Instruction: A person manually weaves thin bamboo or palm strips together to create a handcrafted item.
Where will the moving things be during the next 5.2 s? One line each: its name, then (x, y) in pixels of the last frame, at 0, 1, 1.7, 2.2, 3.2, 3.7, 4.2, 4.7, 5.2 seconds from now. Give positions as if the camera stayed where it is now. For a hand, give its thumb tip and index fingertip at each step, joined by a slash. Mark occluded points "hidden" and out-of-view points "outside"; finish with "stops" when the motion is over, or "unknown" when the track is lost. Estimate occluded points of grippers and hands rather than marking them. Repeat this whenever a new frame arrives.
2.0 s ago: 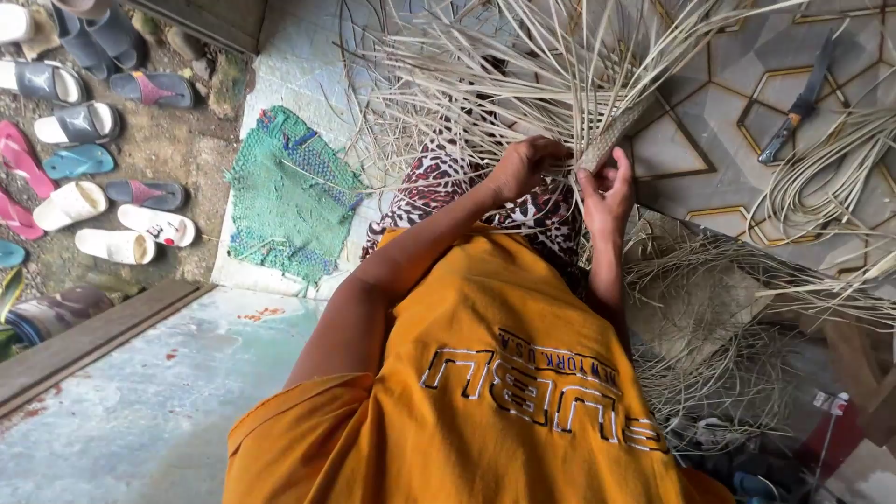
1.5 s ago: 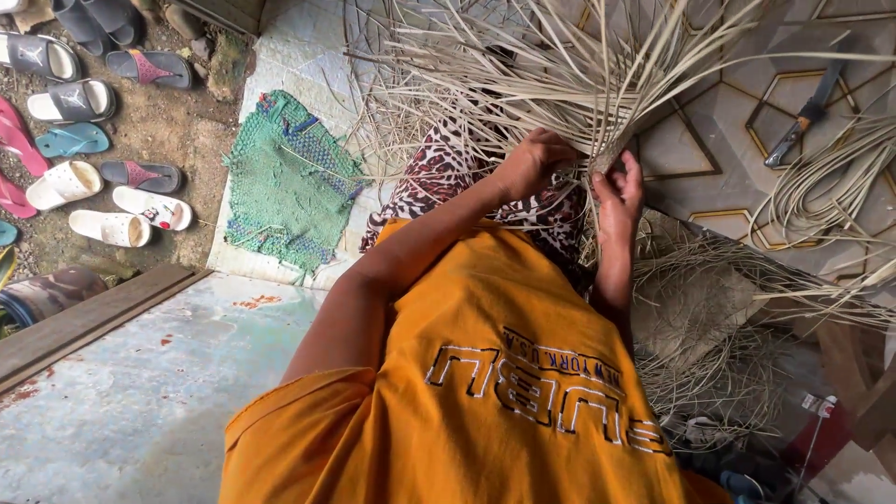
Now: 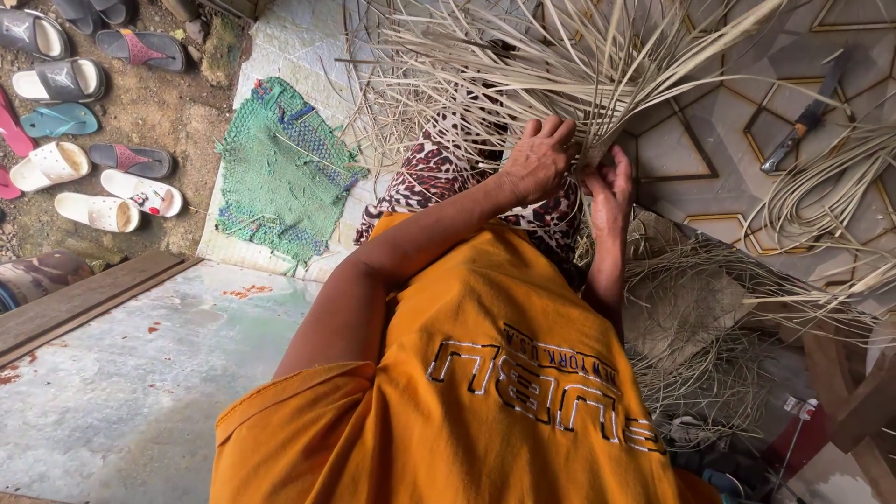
partly woven palm-strip piece with loose ends: (591, 123) (591, 119) (599, 120) (595, 118) (622, 122) (614, 122) (617, 125) (609, 128) (611, 129)
left hand: (565, 160)/(565, 157) (575, 160)/(580, 160) (588, 165)/(586, 168) (586, 170)/(586, 170) (605, 173)/(608, 175) (595, 175)/(599, 176) (597, 173)/(598, 171) (591, 182)/(581, 185) (584, 196)/(596, 202)
right hand: (585, 164)/(612, 142) (592, 155)/(588, 147) (580, 183)/(587, 180) (591, 156)/(587, 138) (618, 156)/(630, 145) (606, 149)/(640, 125) (658, 131)/(683, 117) (632, 136)/(644, 114) (611, 174)/(614, 164)

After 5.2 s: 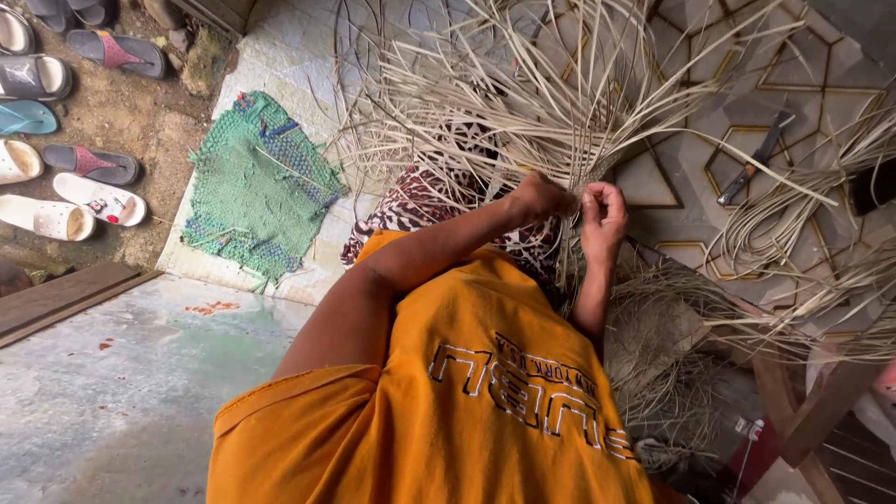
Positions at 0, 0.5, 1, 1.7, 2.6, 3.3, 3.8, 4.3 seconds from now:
partly woven palm-strip piece with loose ends: (585, 154) (564, 149) (565, 148) (567, 141) (575, 141) (568, 137) stops
left hand: (559, 215)/(570, 221) (561, 189)/(556, 184) (558, 191)/(559, 190) (555, 184)/(553, 177) (552, 180)/(557, 176) (555, 180)/(557, 181) (548, 185)/(547, 187) (546, 188)/(544, 183)
right hand: (584, 195)/(587, 187) (569, 185)/(560, 179) (570, 184)/(563, 181) (543, 182)/(550, 181) (564, 197)/(572, 182) (563, 172)/(564, 167) (559, 174)/(557, 175) (555, 172)/(552, 172)

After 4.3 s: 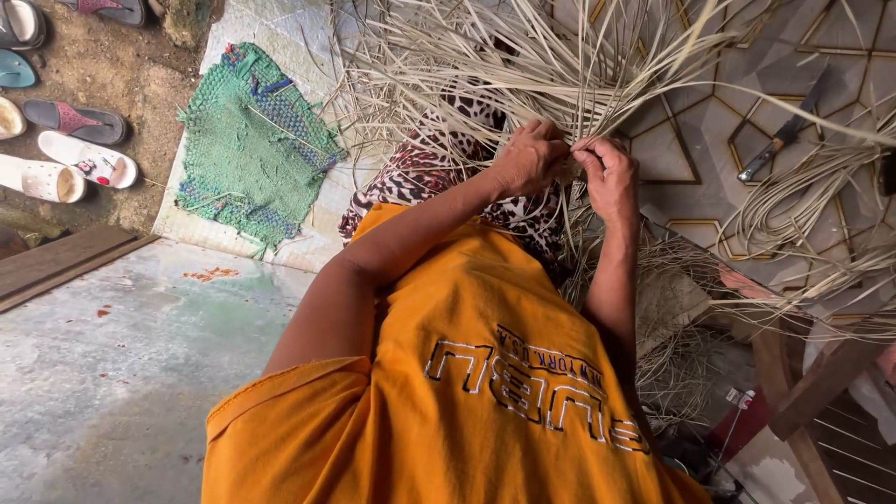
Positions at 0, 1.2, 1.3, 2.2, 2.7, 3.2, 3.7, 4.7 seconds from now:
partly woven palm-strip piece with loose ends: (585, 115) (592, 120) (590, 119) (582, 125) (618, 114) (606, 118) (598, 118) (597, 114)
left hand: (564, 166)/(562, 160) (577, 170)/(577, 173) (576, 163)/(574, 168) (573, 163)/(570, 159) (596, 180)/(592, 162) (597, 169)/(587, 161) (591, 165)/(586, 155) (583, 243)/(584, 237)
right hand: (576, 151)/(572, 150) (586, 149)/(588, 144) (580, 162)/(582, 157) (573, 175)/(577, 169) (608, 160)/(611, 151) (598, 158)/(591, 150) (588, 160)/(584, 154) (599, 153)/(597, 143)

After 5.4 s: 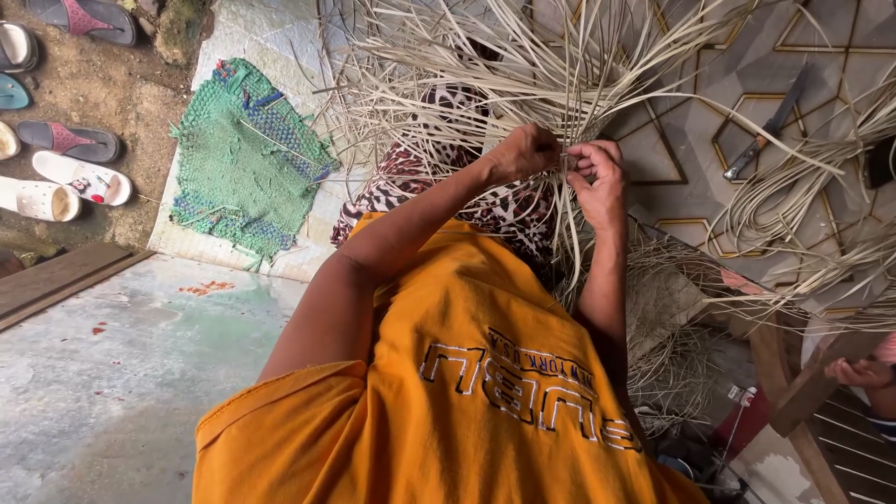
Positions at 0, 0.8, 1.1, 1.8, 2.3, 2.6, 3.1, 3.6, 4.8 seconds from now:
left hand: (555, 159)/(559, 165) (560, 163)/(561, 166) (564, 155)/(560, 167) (556, 156)/(550, 166) (557, 156)/(552, 181) (559, 169)/(552, 180) (560, 164)/(561, 156) (546, 126)/(543, 158) (557, 163)/(563, 166)
right hand: (568, 172)/(570, 150) (568, 156)/(569, 154) (575, 160)/(572, 157) (561, 143)/(566, 142) (615, 163)/(591, 169) (561, 159)/(569, 146) (562, 161)/(560, 155) (580, 153)/(582, 140) (566, 152)/(564, 149)

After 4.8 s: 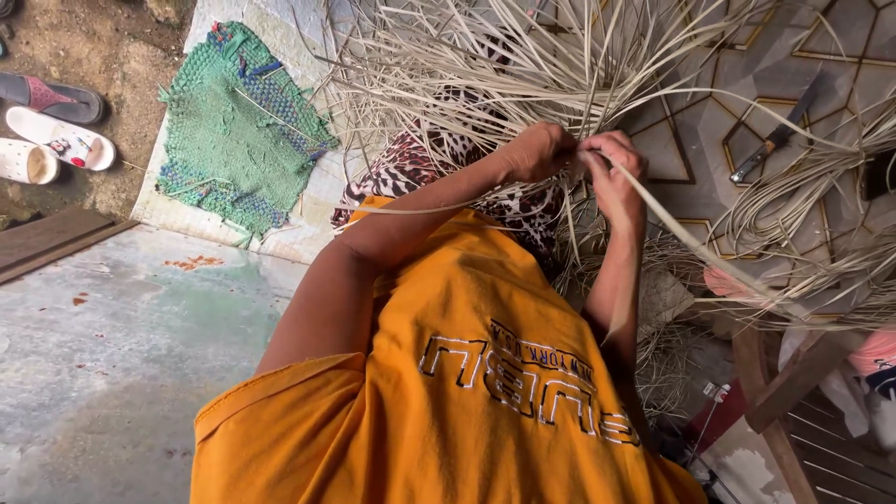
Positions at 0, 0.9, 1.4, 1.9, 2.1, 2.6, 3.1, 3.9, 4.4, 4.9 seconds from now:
partly woven palm-strip piece with loose ends: (588, 112) (598, 122) (615, 117) (619, 124) (619, 120) (615, 117) (612, 118) (617, 113) (619, 115) (607, 107)
left hand: (571, 161)/(576, 164) (461, 138)/(468, 144) (598, 165)/(598, 162) (590, 164)/(588, 172) (598, 170)/(597, 175) (591, 155)/(594, 157) (595, 162)/(588, 168) (590, 161)/(584, 160) (613, 151)/(600, 164) (598, 155)/(584, 168)
right hand: (580, 150)/(579, 147) (585, 149)/(584, 145) (610, 147)/(615, 140) (610, 165)/(614, 159) (593, 150)/(594, 151) (597, 153)/(596, 162) (591, 150)/(593, 156) (609, 141)/(596, 133) (592, 155)/(590, 155) (583, 133)/(587, 132)

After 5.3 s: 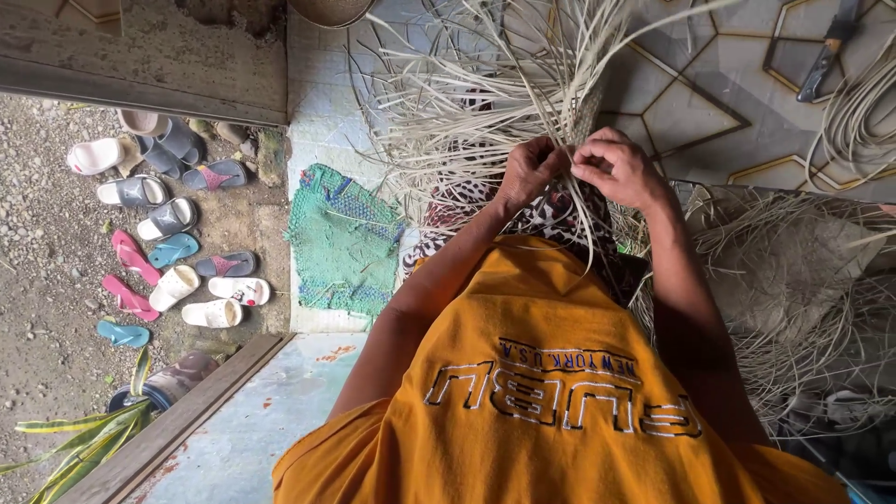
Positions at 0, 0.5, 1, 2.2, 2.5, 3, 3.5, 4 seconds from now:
partly woven palm-strip piece with loose ends: (571, 115) (562, 117) (556, 117) (558, 99) (555, 97) (558, 88) stops
left hand: (564, 151)/(562, 165) (564, 161)/(557, 168) (574, 168)/(568, 175) (565, 131)/(561, 130) (560, 138)/(555, 137) (562, 136)/(554, 131) (549, 150)/(531, 132) (544, 137)/(550, 136)
right hand: (577, 170)/(581, 163) (573, 153)/(567, 148) (577, 147)/(568, 141) (568, 154)/(565, 145) (569, 128)/(558, 122) (565, 127)/(569, 122) (572, 121)/(569, 111) (572, 145)/(572, 124)

